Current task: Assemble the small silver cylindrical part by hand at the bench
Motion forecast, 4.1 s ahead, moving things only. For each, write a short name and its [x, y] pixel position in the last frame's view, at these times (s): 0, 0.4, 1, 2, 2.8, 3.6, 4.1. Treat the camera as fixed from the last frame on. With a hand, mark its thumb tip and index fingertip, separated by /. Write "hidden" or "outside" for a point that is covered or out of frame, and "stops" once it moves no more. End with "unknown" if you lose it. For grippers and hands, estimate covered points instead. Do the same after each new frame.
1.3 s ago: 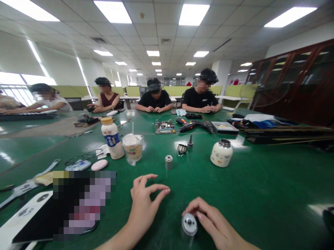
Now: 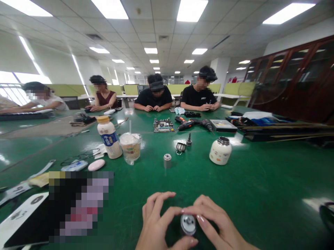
left hand: [192, 240]/[185, 212] [192, 238]/[186, 215] [193, 239]/[185, 215] [186, 226]/[189, 217] [178, 208]/[186, 205] [193, 241]/[190, 215] [193, 242]/[190, 215]
right hand: [197, 216]/[184, 218] [188, 222]/[183, 220] [196, 183]/[195, 182] [199, 197]/[204, 233] [194, 199]/[200, 235] [207, 202]/[196, 222] [191, 202]/[187, 202]

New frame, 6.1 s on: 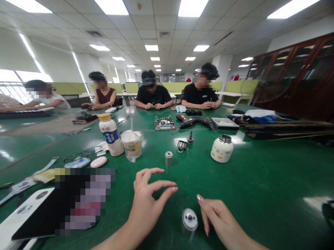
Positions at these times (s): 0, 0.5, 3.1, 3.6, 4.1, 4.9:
left hand: [172, 190]/[176, 189] [175, 197]/[180, 195] unknown
right hand: [198, 196]/[208, 238] [197, 196]/[205, 237] [188, 214]/[181, 213] [188, 227]/[191, 212] [186, 240]/[190, 221] [186, 236]/[191, 220]

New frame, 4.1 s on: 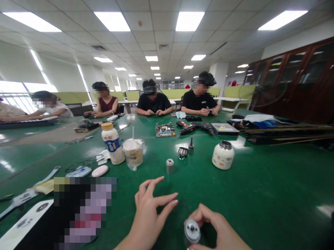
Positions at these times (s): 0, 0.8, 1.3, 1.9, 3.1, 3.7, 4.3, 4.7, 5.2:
left hand: [172, 203]/[179, 199] [185, 229]/[199, 213] [189, 236]/[185, 187] [168, 197]/[166, 176] outside/[197, 222] outside/[195, 221] outside/[195, 221] [188, 232]/[192, 221] [166, 196]/[170, 195]
right hand: outside/[194, 233] outside/[194, 232] [191, 248]/[194, 232] [189, 249]/[194, 232] [196, 228]/[188, 221] [198, 196]/[194, 193] [198, 216]/[203, 235] [197, 246]/[190, 223] outside/[187, 226]

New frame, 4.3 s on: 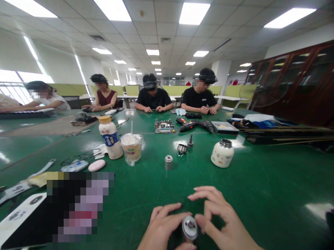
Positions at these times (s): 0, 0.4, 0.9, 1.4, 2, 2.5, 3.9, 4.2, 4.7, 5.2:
left hand: outside/[192, 217] [185, 228]/[190, 217] [163, 192]/[168, 191] [185, 221]/[195, 219] [185, 234]/[196, 219] [181, 222]/[186, 210] [167, 190]/[166, 178] [178, 200]/[174, 187] [187, 227]/[196, 217] [181, 204]/[178, 179]
right hand: [196, 213]/[200, 231] [194, 243]/[187, 219] [191, 249]/[184, 222] [191, 248]/[186, 226] [189, 245]/[186, 225] [190, 248]/[185, 226] [190, 248]/[186, 225] outside/[186, 226] [187, 246]/[185, 225] [187, 246]/[187, 227]

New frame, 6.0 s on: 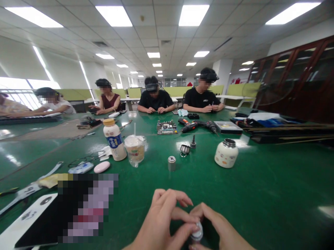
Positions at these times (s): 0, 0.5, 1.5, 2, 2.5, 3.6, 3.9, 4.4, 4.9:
tiny silver screw: hidden hidden hidden hidden hidden [172, 194] [186, 209] [192, 225] hidden
left hand: [193, 225]/[194, 216] [197, 249]/[184, 196] outside/[195, 219] outside/[195, 223] outside/[195, 222] [167, 191]/[172, 190] [180, 206]/[187, 204] [189, 231]/[194, 209] [196, 230]/[202, 207]
right hand: [192, 247]/[191, 228] [207, 235]/[193, 220] [198, 198]/[194, 197] [193, 223]/[186, 223] [194, 225]/[197, 229] outside/[189, 227] outside/[191, 229] [194, 249]/[192, 231] outside/[193, 231]

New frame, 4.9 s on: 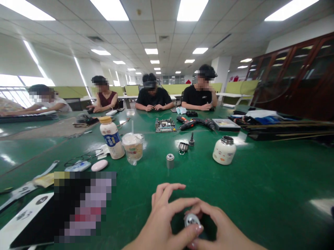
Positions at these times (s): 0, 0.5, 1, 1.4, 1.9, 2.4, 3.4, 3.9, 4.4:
left hand: [195, 226]/[200, 204] [170, 191]/[175, 188] [171, 193]/[177, 189] [172, 195]/[174, 188] [191, 224]/[200, 209] outside/[204, 205] [182, 229]/[191, 196] [175, 236]/[194, 204] [171, 226]/[188, 201]

